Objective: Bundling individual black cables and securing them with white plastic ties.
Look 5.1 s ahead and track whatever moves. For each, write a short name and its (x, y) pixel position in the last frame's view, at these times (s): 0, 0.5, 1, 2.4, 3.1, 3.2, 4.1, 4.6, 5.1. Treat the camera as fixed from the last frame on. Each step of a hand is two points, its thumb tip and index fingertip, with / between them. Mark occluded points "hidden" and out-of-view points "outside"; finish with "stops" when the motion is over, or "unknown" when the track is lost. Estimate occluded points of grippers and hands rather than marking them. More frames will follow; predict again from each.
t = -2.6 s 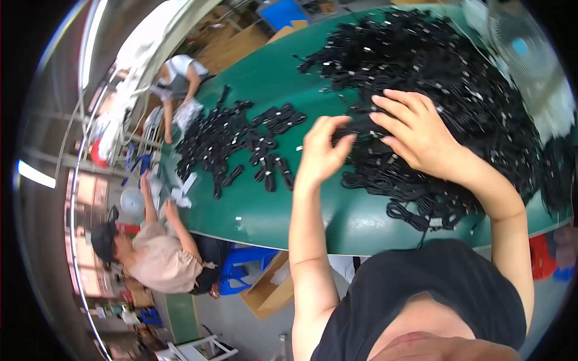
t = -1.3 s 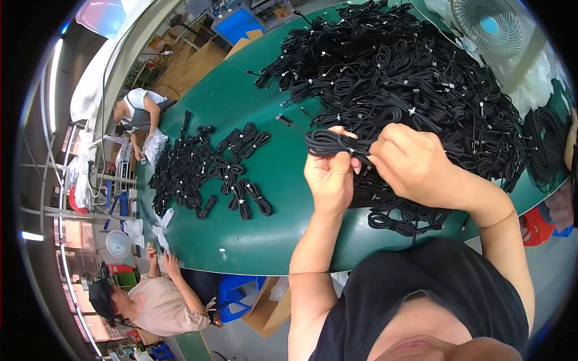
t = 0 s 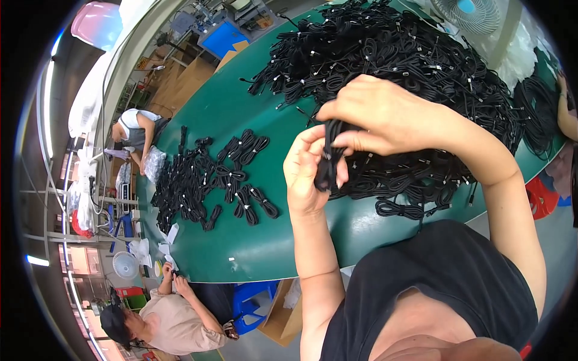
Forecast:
coiled black cable: (331, 153) (318, 149) (310, 140) (363, 132) (372, 113) (372, 117) (387, 141) hidden hidden
left hand: (303, 154)/(329, 128) (285, 164)/(292, 136) (309, 145)/(310, 124) (340, 140)/(367, 131) (365, 143)/(366, 118) (361, 142)/(366, 121) (389, 148)/(404, 146) (245, 149)/(259, 128) (307, 123)/(336, 118)
right hand: (342, 143)/(329, 116) (347, 142)/(341, 135) (355, 141)/(353, 130) (338, 74)/(329, 75) (358, 43)/(349, 62) (356, 48)/(348, 67) (364, 83)/(352, 91) (347, 109)/(353, 100) (341, 108)/(343, 115)

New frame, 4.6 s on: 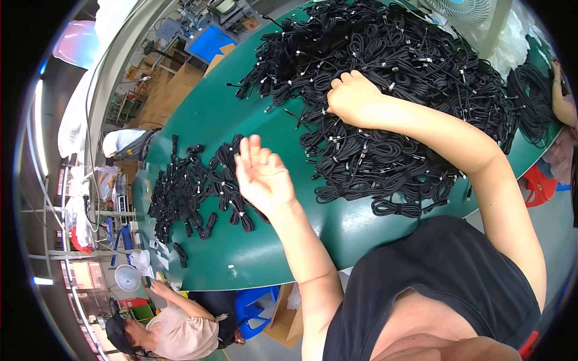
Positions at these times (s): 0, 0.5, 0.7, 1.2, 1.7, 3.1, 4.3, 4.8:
coiled black cable: (323, 112) (312, 116) (284, 130) (286, 140) (304, 142) (327, 153) (310, 136) (301, 129)
left hand: (234, 159)/(246, 136) (294, 127)/(324, 120) (271, 138)/(288, 120) (282, 148)/(286, 124) (313, 154)/(306, 121) (318, 148)/(342, 139) (292, 138)/(306, 117) (294, 139)/(294, 120)
right hand: (334, 109)/(340, 100) (327, 110)/(330, 117) (346, 134)/(346, 131) (351, 150)/(352, 140) (349, 144)/(352, 137) (361, 137)/(356, 126) (351, 135)/(349, 108) (349, 135)/(348, 112)

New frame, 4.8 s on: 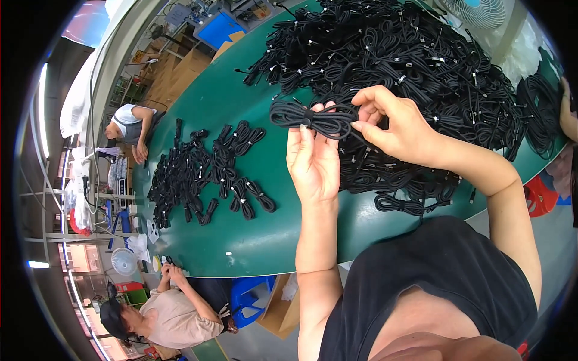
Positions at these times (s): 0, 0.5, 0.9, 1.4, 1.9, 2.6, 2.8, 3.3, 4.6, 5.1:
coiled black cable: (310, 118) (308, 125) (327, 125) (318, 126) (336, 127) (354, 127) (363, 120) (382, 126) (371, 163) (372, 152)
left hand: (302, 128)/(303, 109) (307, 129)/(298, 113) (332, 130)/(319, 115) (317, 130)/(313, 118) (293, 134)/(303, 110) (318, 133)/(346, 123) (328, 134)/(359, 131) (365, 139)/(390, 140) (377, 189)/(363, 169) (368, 183)/(349, 164)
right hand: (359, 128)/(358, 104) (368, 140)/(365, 131) (372, 140)/(366, 130) (355, 138)/(353, 119) (362, 130)/(349, 113) (355, 82)/(356, 89) (354, 60)/(344, 67) (356, 57)/(344, 75) (384, 141)/(368, 117) (389, 127)/(378, 110)

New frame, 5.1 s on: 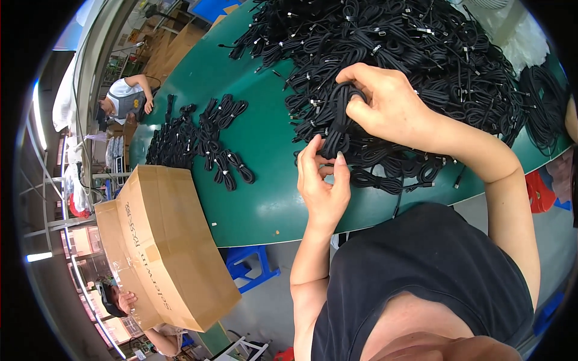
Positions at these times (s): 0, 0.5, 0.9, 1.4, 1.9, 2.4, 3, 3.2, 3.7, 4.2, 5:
coiled black cable: (340, 125) (337, 142) (335, 143) (341, 144) (348, 145) (352, 142) (224, 130) hidden hidden hidden hidden
coiled black cable: hidden hidden hidden hidden hidden hidden (371, 54) (372, 54) (327, 157) (326, 155) (336, 153)
left hand: (338, 157)/(318, 136) (315, 157)/(312, 136) (324, 163)/(325, 144) (337, 164)/(340, 145) (341, 168)/(345, 151) (346, 161)/(350, 144) (228, 163)/(239, 140) (262, 151)/(273, 132) (325, 168)/(338, 133) (336, 167)/(337, 136) (339, 168)/(347, 141)
right hand: (355, 99)/(345, 81) (356, 140)/(343, 120) (353, 122)/(334, 100) (349, 126)/(330, 95) (346, 116)/(330, 89) (338, 91)/(317, 75) (370, 69)/(382, 58) (388, 80)/(396, 73) (366, 151)/(362, 131) (362, 165)/(365, 155) (361, 158)/(359, 144)

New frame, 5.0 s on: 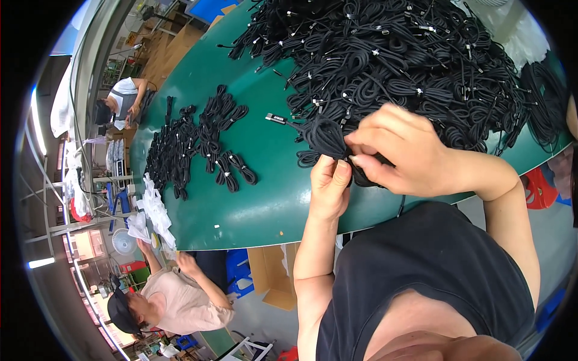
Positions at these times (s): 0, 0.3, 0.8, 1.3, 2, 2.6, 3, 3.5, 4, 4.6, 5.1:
coiled black cable: (341, 153) (350, 158) (354, 162) (351, 164) (359, 168) (364, 198) hidden hidden hidden hidden hidden
coiled black cable: hidden hidden hidden hidden (327, 157) (327, 157) (325, 156) (294, 159) (302, 149) (328, 148) (344, 157)
left hand: (345, 168)/(352, 140) (359, 174)/(349, 149) (357, 174)/(347, 153) (354, 176)/(344, 155) (330, 157)/(355, 160) (351, 192)/(366, 201) (294, 172)/(303, 167) (305, 167)/(304, 136) (311, 165)/(311, 128) (333, 162)/(335, 130) (335, 172)/(352, 147)
right hand: (368, 158)/(365, 143) (374, 150)/(369, 141) (384, 158)/(384, 149) (384, 158)/(383, 151) (375, 175)/(365, 149) (372, 201)/(359, 182) (344, 157)/(337, 146) (338, 157)/(337, 151) (349, 156)/(349, 150) (348, 160)/(351, 151) (357, 136)/(341, 120)

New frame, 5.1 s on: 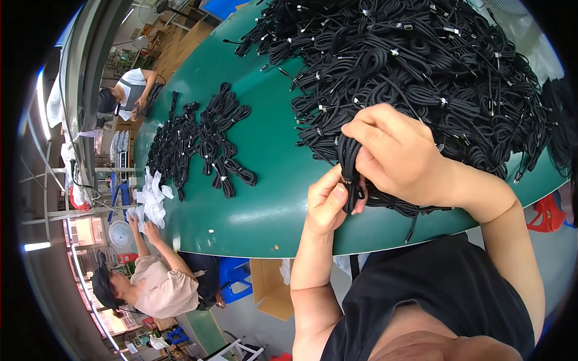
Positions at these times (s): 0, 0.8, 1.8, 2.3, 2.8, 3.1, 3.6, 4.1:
coiled black cable: (350, 176) (296, 211) (356, 243) (376, 239) (373, 215) (379, 221) (364, 169) (333, 134)
left hand: (339, 191)/(361, 162) (287, 226)/(295, 187) (357, 250)/(347, 212) (372, 248)/(365, 211) (346, 218)/(353, 196) (369, 219)/(370, 207) (350, 164)/(356, 156) (311, 141)/(318, 127)
right hand: (369, 150)/(351, 130) (346, 193)/(334, 175) (385, 232)/(387, 229) (401, 240)/(404, 224) (395, 223)/(390, 207) (401, 231)/(394, 219) (384, 183)/(374, 167) (342, 123)/(334, 117)

